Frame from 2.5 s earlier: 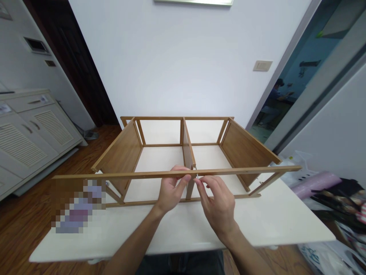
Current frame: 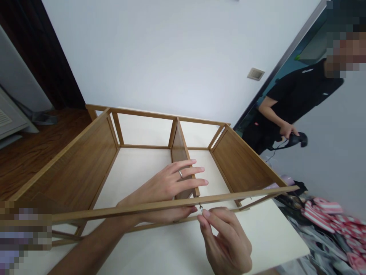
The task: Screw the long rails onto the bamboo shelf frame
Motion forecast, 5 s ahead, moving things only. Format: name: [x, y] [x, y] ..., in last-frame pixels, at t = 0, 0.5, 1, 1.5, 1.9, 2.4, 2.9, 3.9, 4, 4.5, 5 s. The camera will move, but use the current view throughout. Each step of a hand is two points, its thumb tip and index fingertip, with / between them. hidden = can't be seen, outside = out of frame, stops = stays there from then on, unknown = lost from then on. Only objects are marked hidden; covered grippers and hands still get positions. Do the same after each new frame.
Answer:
left hand: [193, 204]/[208, 186] [194, 205]/[208, 183] [195, 201]/[209, 180] [195, 201]/[209, 181] [197, 204]/[211, 179] [196, 202]/[209, 180] [193, 202]/[209, 178] [192, 200]/[189, 202] [192, 201]/[191, 198] [194, 210]/[203, 176] [193, 202]/[203, 175]

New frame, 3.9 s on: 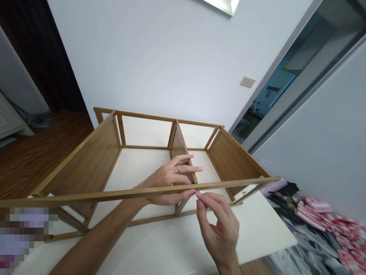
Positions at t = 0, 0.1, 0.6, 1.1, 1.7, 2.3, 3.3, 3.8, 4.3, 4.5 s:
small dark screw: [197, 191] [197, 191] [197, 191] [196, 192] [196, 192] [197, 192] [200, 193] [193, 229] [187, 265] [194, 239]
silver L-shaped hex key: hidden hidden hidden hidden [195, 195] [197, 194] outside stops
left hand: [190, 190]/[188, 192] [191, 191]/[190, 188] [192, 199]/[200, 170] [191, 193]/[200, 169] [191, 193]/[199, 170] [191, 192]/[200, 168] [193, 192]/[200, 169] [193, 193]/[200, 171] [193, 194]/[199, 171] [194, 198]/[200, 165]
right hand: [202, 202]/[197, 194] [202, 202]/[196, 194] [202, 202]/[197, 195] [201, 203]/[196, 194] [201, 201]/[196, 195] [199, 196]/[199, 190] [202, 198]/[201, 196] [181, 264]/[179, 261] [193, 273]/[192, 272] [197, 249]/[197, 249]

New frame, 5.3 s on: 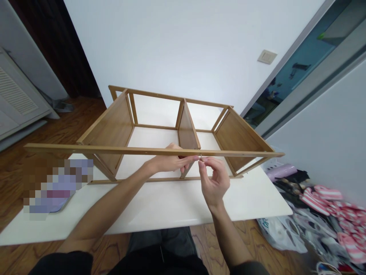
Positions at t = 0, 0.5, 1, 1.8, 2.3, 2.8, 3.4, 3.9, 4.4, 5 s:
silver L-shaped hex key: [162, 254] [162, 254] [162, 254] [162, 254] [162, 254] [162, 254] [162, 254] [162, 254] [163, 258] [173, 243]
left hand: [200, 159]/[186, 169] [202, 153]/[196, 168] [204, 154]/[194, 166] [204, 154]/[192, 165] [204, 154]/[194, 166] [204, 153]/[203, 159] [202, 153]/[198, 160] [206, 156]/[203, 160] [207, 168]/[204, 164] [205, 170]/[204, 168]
right hand: [201, 163]/[203, 162] [202, 161]/[202, 159] [203, 161]/[202, 158] [204, 160]/[203, 157] [204, 158]/[203, 156] [203, 176]/[202, 176] [165, 265]/[163, 266] [168, 252]/[163, 254] [164, 256]/[162, 248] unknown

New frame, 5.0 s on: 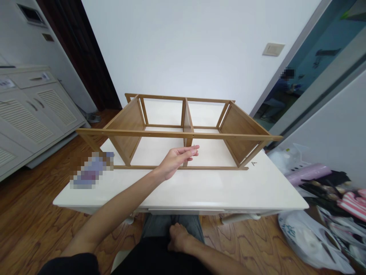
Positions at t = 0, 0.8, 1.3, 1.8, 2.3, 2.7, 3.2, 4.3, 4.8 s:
small dark screw: [194, 145] [194, 149] [194, 144] [192, 138] stops
silver L-shaped hex key: [177, 225] [192, 189] [201, 145] [203, 145] [200, 147] stops
left hand: [197, 150]/[199, 152] [197, 153]/[198, 155] [198, 147]/[198, 148] [195, 140]/[197, 141] [193, 139]/[195, 141] [193, 140]/[195, 140] [191, 140]/[194, 140] [197, 142]/[196, 146] [196, 139]/[196, 144]

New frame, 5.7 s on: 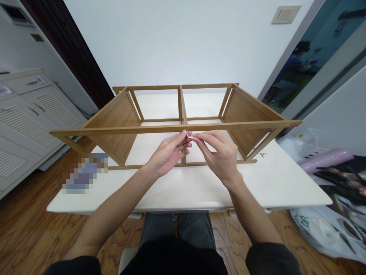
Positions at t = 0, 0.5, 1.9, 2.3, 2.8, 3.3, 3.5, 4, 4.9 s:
small dark screw: [187, 131] [187, 131] [191, 138] [193, 138] [190, 131] [189, 133] [188, 131] stops
left hand: [188, 130]/[190, 134] [189, 135]/[192, 140] [189, 134]/[185, 128] [190, 136]/[185, 128] [187, 132]/[189, 120] [189, 131]/[188, 121] [188, 133]/[190, 117] [188, 131]/[190, 119] [188, 131]/[191, 123]
right hand: [196, 139]/[191, 136] [196, 137]/[190, 135] [194, 147]/[186, 138] [197, 147]/[188, 141] [196, 140]/[187, 133] [191, 143]/[184, 130] [189, 141]/[183, 128] [190, 143]/[185, 128] [187, 144]/[178, 134]

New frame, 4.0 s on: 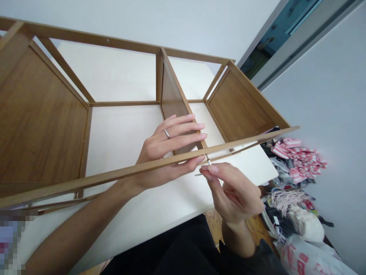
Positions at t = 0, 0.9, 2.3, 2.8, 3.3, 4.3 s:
silver L-shaped hex key: [205, 171] [205, 170] [220, 165] [210, 164] [205, 164] [204, 170]
left hand: [202, 155]/[209, 140] [204, 155]/[211, 146] [195, 155]/[210, 138] [194, 156]/[210, 140] stops
right hand: [203, 171]/[211, 166] [199, 172]/[193, 170] [229, 154]/[245, 147] [210, 165]/[211, 165] [197, 169]/[202, 168] [190, 178]/[187, 178]

